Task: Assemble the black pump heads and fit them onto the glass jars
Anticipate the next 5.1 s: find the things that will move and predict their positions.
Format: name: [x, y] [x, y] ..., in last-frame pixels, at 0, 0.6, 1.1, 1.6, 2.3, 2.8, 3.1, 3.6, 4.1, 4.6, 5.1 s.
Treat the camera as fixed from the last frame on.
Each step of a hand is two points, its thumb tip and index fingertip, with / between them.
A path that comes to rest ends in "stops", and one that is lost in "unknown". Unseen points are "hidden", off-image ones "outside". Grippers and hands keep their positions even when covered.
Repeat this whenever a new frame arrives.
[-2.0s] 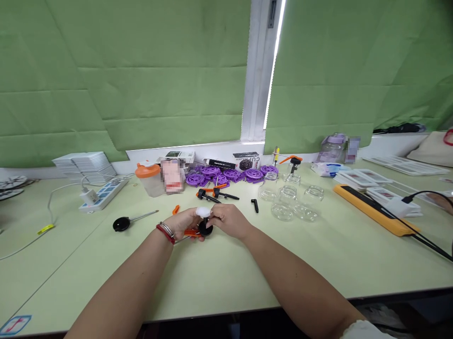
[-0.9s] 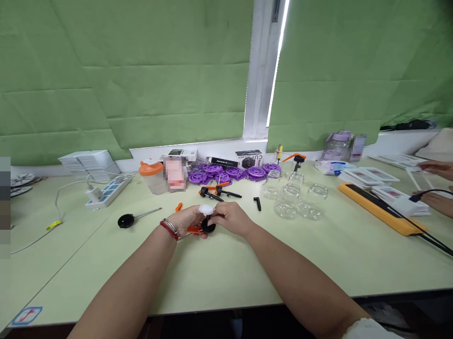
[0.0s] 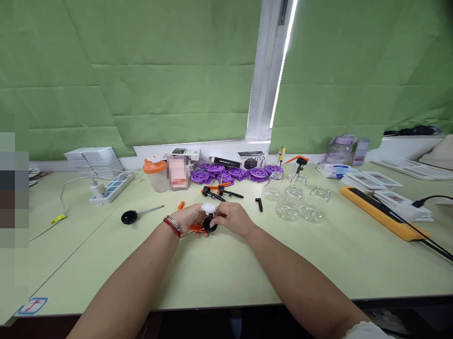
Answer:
black pump head with orange lever: [210, 223] [208, 223] [204, 212] [204, 214] [205, 214] [212, 212] stops
left hand: [216, 207]/[221, 217] [214, 206]/[220, 215] [201, 192]/[214, 202] [203, 195]/[212, 204] [206, 198]/[213, 205] [215, 198]/[223, 204] [216, 195]/[223, 205] [220, 194]/[223, 208] stops
right hand: [208, 222]/[216, 220] [213, 220]/[213, 215] [183, 301]/[172, 269] [217, 251]/[205, 232] [222, 238]/[222, 238] [224, 222]/[226, 225] [223, 206]/[222, 205] [218, 207]/[216, 205] [215, 210]/[218, 208] stops

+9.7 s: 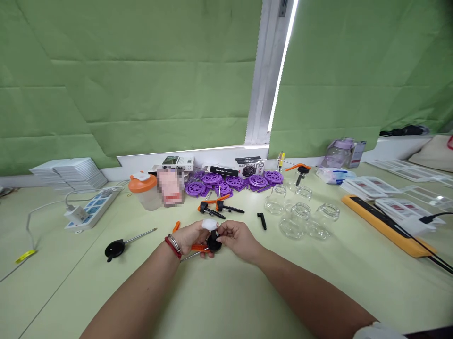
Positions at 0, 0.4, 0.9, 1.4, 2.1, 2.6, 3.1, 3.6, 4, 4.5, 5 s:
black pump head with orange lever: [213, 243] [211, 242] [219, 231] [238, 198] stops
black pump body with metal tube: [115, 249] [115, 249] [115, 249] [115, 249] [115, 249] [134, 235] [153, 222] [214, 236] [214, 245] [214, 249] [216, 236]
orange lever: [176, 227] [176, 227] [176, 227] [176, 227] [181, 239] [184, 235] [184, 235] [184, 235] [185, 236] [184, 238] [198, 233]
left hand: [218, 224]/[223, 236] [216, 227]/[223, 234] [234, 257]/[223, 215] [171, 219]/[168, 217] [183, 230]/[182, 229] [145, 221]/[142, 219] [165, 224]/[165, 223] [219, 245]/[226, 233] [185, 224]/[182, 228] [187, 232]/[184, 234] [210, 226]/[209, 223]
right hand: [219, 240]/[220, 237] [217, 239]/[219, 234] [219, 236]/[218, 239] [250, 203]/[249, 205] [247, 205]/[243, 202] [210, 260]/[193, 249] [208, 251]/[201, 245] [219, 229]/[215, 238] [217, 233]/[214, 245] [215, 236]/[213, 250] [218, 237]/[214, 237]

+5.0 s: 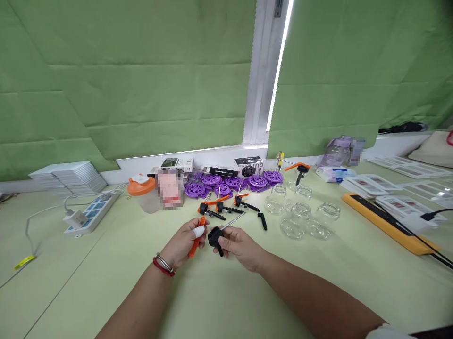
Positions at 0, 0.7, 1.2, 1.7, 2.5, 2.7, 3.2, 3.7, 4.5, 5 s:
black pump body with metal tube: [215, 237] [213, 236] [209, 233] [206, 233] [197, 232] [199, 233] [207, 234] [187, 223] [192, 227] [211, 242]
orange lever: [198, 234] hidden hidden [215, 230] [228, 209] [227, 211] [214, 228] [193, 214] [197, 218] [218, 234]
thin metal pin: [182, 244] [182, 244] [182, 244] [182, 244] [182, 244] [182, 244] [182, 244] [182, 244] [199, 232] [208, 225]
left hand: [210, 228]/[209, 225] [222, 238]/[225, 229] [223, 239]/[218, 228] [217, 241]/[214, 229] [212, 243]/[209, 234] [213, 243]/[211, 233] [219, 238]/[217, 227] [185, 211]/[193, 211] [191, 213]/[200, 214] [212, 222]/[218, 233]
right hand: [218, 239]/[214, 239] [217, 239]/[216, 250] [219, 232]/[221, 234] [213, 244]/[218, 243] [234, 226]/[239, 225] [234, 227]/[239, 228] [230, 240]/[233, 242] [222, 239]/[215, 231] [205, 238]/[199, 242] [210, 223]/[212, 219]

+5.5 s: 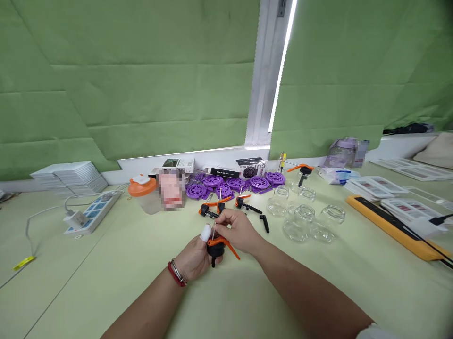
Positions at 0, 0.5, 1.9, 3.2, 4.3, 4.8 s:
black pump body with metal tube: [216, 250] [213, 244] [200, 233] [207, 235] stops
orange lever: [222, 240] [207, 239] [202, 216] [211, 225] stops
black L-shaped nozzle: [265, 222] [265, 222] [262, 218] [227, 241] stops
thin metal pin: [213, 233] hidden [195, 209] [206, 216] stops
left hand: [210, 222]/[221, 241] [206, 224]/[216, 235] [205, 223]/[203, 223] [221, 244]/[216, 230] [220, 250]/[216, 233] [219, 251]/[215, 233]
right hand: [213, 229]/[217, 228] [215, 248]/[205, 240] [267, 224]/[266, 220] [234, 244]/[221, 239] [238, 250]/[222, 242] [234, 248]/[222, 243]

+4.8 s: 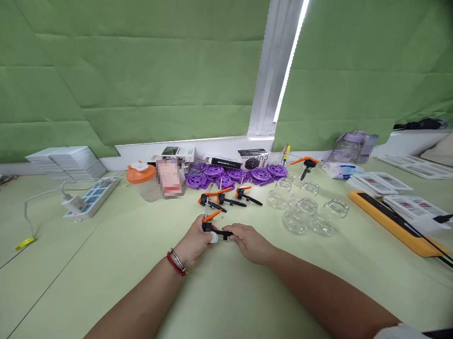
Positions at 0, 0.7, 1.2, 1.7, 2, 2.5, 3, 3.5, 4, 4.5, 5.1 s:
black pump body with metal tube: [207, 226] [210, 228] [211, 217] [219, 221] [219, 226] [217, 223] [214, 239] [212, 238] stops
orange lever: [212, 217] [214, 217] [206, 216] [210, 217] [212, 217] [206, 231] [198, 249] [196, 246] stops
black L-shaped nozzle: [226, 234] [224, 237] [225, 234] [232, 246] [229, 250] [224, 244] hidden hidden hidden hidden hidden
left hand: [217, 240]/[213, 223] [222, 239]/[214, 215] [229, 241]/[210, 205] [235, 259]/[220, 205] [236, 259]/[224, 209] [231, 250]/[219, 209] [217, 237]/[219, 224] [214, 229]/[218, 223] [214, 218]/[219, 223] stops
right hand: [232, 237]/[220, 233] [230, 240]/[217, 231] [228, 234]/[217, 229] [225, 234]/[222, 241] [224, 237]/[216, 230] [224, 234]/[215, 220] [225, 219]/[223, 223] [227, 224]/[225, 225] [218, 223]/[216, 223] [213, 229]/[211, 229] [211, 232]/[211, 230]

